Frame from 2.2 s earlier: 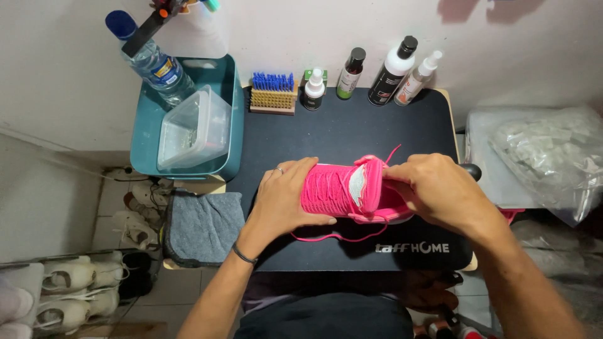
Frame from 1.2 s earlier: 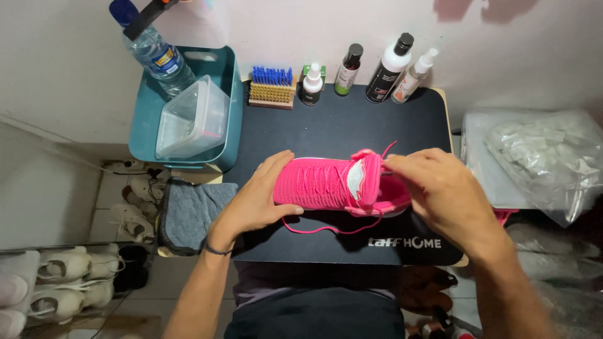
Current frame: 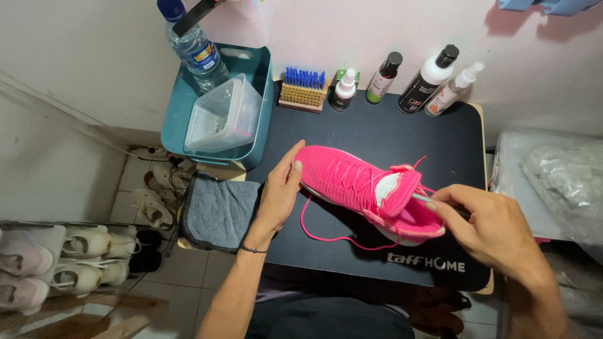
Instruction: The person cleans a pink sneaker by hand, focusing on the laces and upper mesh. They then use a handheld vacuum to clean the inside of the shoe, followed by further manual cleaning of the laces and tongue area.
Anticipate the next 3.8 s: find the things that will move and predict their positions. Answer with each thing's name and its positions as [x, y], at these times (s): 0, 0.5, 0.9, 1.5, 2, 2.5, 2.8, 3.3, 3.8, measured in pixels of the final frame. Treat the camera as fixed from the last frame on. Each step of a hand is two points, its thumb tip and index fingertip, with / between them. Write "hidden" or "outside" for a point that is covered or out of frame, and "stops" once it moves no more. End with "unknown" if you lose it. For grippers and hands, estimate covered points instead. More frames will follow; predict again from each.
black shoe tree with metal spring: [422, 199] [429, 202] [421, 198] [415, 173] [415, 186] [411, 185] [414, 187] [420, 188] [429, 190]
left hand: [298, 162]/[302, 141] [334, 175]/[324, 141] [378, 226]/[396, 173] [376, 219]/[391, 171] [386, 232]/[395, 172] [385, 235]/[395, 175] [389, 236]/[395, 176] [384, 234]/[391, 176] [384, 236]/[387, 173]
right hand: [435, 206]/[433, 213] [442, 210]/[440, 213] [427, 206]/[447, 219] [405, 176]/[430, 191] [410, 189]/[428, 200] [408, 190]/[425, 195] [413, 195]/[430, 195] [421, 206]/[418, 196] [430, 236]/[444, 227]

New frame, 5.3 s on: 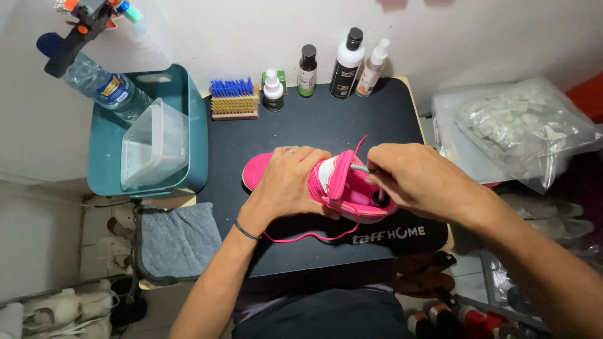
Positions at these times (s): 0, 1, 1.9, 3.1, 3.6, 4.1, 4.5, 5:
pink sneaker: [318, 183] [318, 181] [321, 164] [321, 179] [321, 170] [318, 175] [314, 176] [304, 168]
black shoe tree with metal spring: [361, 169] [365, 174] [389, 173] hidden hidden hidden hidden hidden
left hand: [339, 216]/[334, 161] [319, 215]/[322, 150] [298, 187]/[226, 126] [302, 99]/[308, 95] [314, 88]/[309, 77] [296, 91]/[308, 87] [315, 114]/[310, 89] [297, 103]/[294, 80]
right hand: [373, 175]/[379, 179] [364, 192]/[364, 173] [353, 189]/[366, 161] [313, 95]/[311, 69] [320, 78]/[320, 70] [323, 87]/[317, 81] [332, 85]/[313, 86] [319, 119]/[310, 79]

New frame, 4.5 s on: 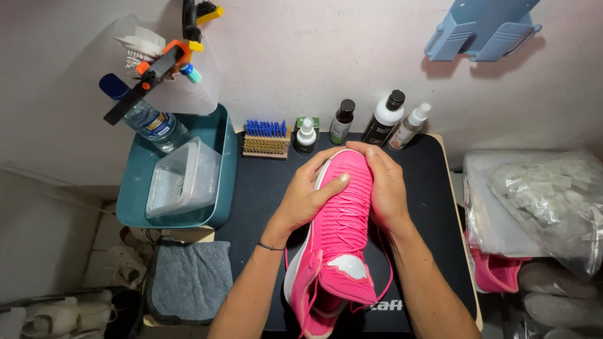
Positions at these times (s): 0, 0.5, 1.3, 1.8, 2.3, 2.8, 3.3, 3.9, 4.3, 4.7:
pink sneaker: [339, 237] [330, 228] [332, 229] [336, 230] [345, 239] [349, 245] [349, 242] [350, 245] [351, 234] [352, 236]
left hand: [349, 176]/[345, 147] [332, 163]/[330, 137] [342, 181]/[330, 138] [327, 157]/[334, 141] [334, 163]/[342, 150] [345, 172]/[347, 154] [352, 182]/[341, 156] [349, 176]/[347, 161] [352, 178]/[364, 158] [363, 183]/[368, 156]
right hand: [369, 147]/[348, 144] [352, 182]/[346, 136] [345, 173]/[343, 136] [349, 162]/[344, 142] [355, 158]/[348, 149] [348, 162]/[349, 153] [357, 162]/[349, 153] [359, 159]/[352, 153] [383, 150]/[375, 140] [384, 150]/[375, 142]

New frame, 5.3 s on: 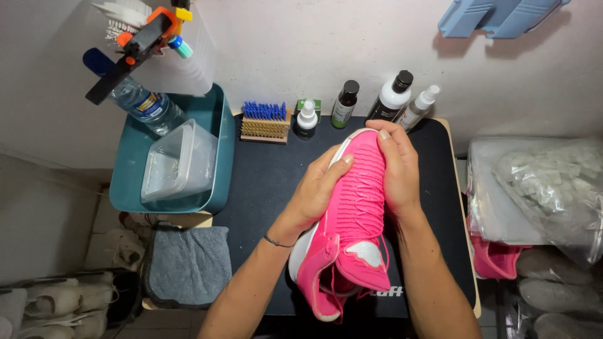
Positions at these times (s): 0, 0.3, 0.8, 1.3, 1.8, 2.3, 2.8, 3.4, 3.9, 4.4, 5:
pink sneaker: [351, 220] [344, 208] [345, 211] [322, 229] [315, 218] [311, 204] [310, 210] [297, 211] stops
black shoe tree with metal spring: hidden hidden [384, 263] [370, 272] [380, 243] [373, 229] [370, 236] [370, 236] [362, 229] [348, 228] [352, 227]
left hand: [350, 155]/[362, 144] [329, 144]/[346, 139] [315, 152]/[330, 152] [271, 189]/[282, 183] [258, 203]/[260, 192] [256, 196]/[264, 192] [272, 209]/[240, 187] [360, 238]/[356, 226] [358, 254]/[360, 191] [359, 259]/[355, 194] [376, 273]/[357, 196]
right hand: [382, 135]/[367, 128] [412, 151]/[397, 136] [371, 275]/[388, 283] [371, 286]/[381, 289] [409, 266]/[403, 263] [391, 250]/[398, 225] [402, 206]/[397, 197] [399, 229]/[388, 231] [379, 245]/[382, 235] [360, 239]/[363, 240] [358, 235]/[366, 241]

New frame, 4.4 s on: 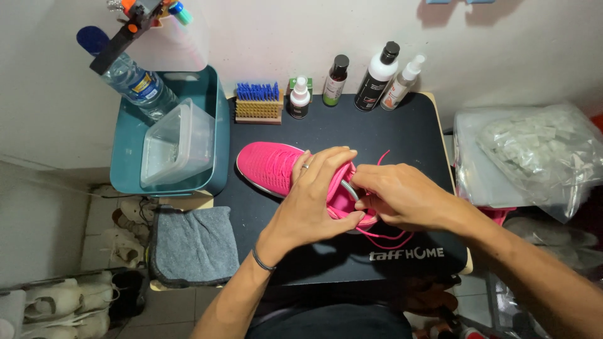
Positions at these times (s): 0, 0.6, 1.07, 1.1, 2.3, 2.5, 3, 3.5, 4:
pink sneaker: [292, 177] [296, 176] [294, 174] [293, 176] [297, 182] [294, 185] [304, 186] [306, 182] [310, 180]
black shoe tree with metal spring: [350, 189] [353, 188] [354, 185] [352, 185] [349, 174] [348, 172] [352, 163] [353, 164] [359, 160]
left hand: [361, 217]/[354, 155] [378, 227]/[356, 157] [376, 228]/[357, 157] [374, 229]/[356, 157] [344, 220]/[341, 153] [353, 220]/[339, 154] [359, 221]/[339, 152] [360, 220]/[342, 148] [372, 220]/[342, 146]
right hand: [361, 202]/[363, 202] [358, 198]/[366, 203] [359, 199]/[365, 198] [360, 200]/[365, 196] [348, 206]/[354, 195] [361, 207]/[363, 198] [368, 192]/[374, 189] [368, 201]/[374, 192] [369, 195]/[372, 191]

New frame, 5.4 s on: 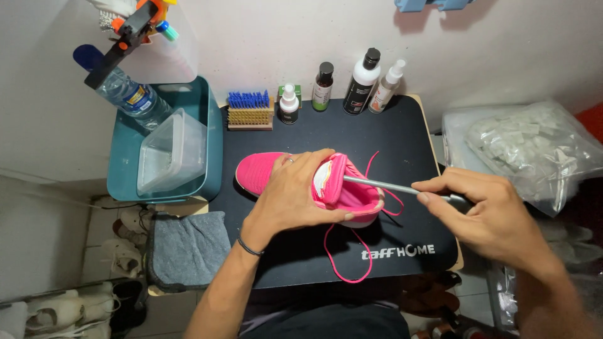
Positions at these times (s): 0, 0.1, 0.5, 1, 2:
black shoe tree with metal spring: [382, 185] [394, 186] [392, 176] [396, 165] [456, 150]
left hand: [353, 219]/[334, 155] [356, 228]/[339, 162] [343, 237]/[341, 166] [348, 237]/[338, 165] [355, 198]/[337, 166]
right hand: [424, 197]/[414, 193] [439, 196]/[431, 192] [443, 176]/[440, 177] [366, 167]/[371, 165] [462, 144]/[475, 138]

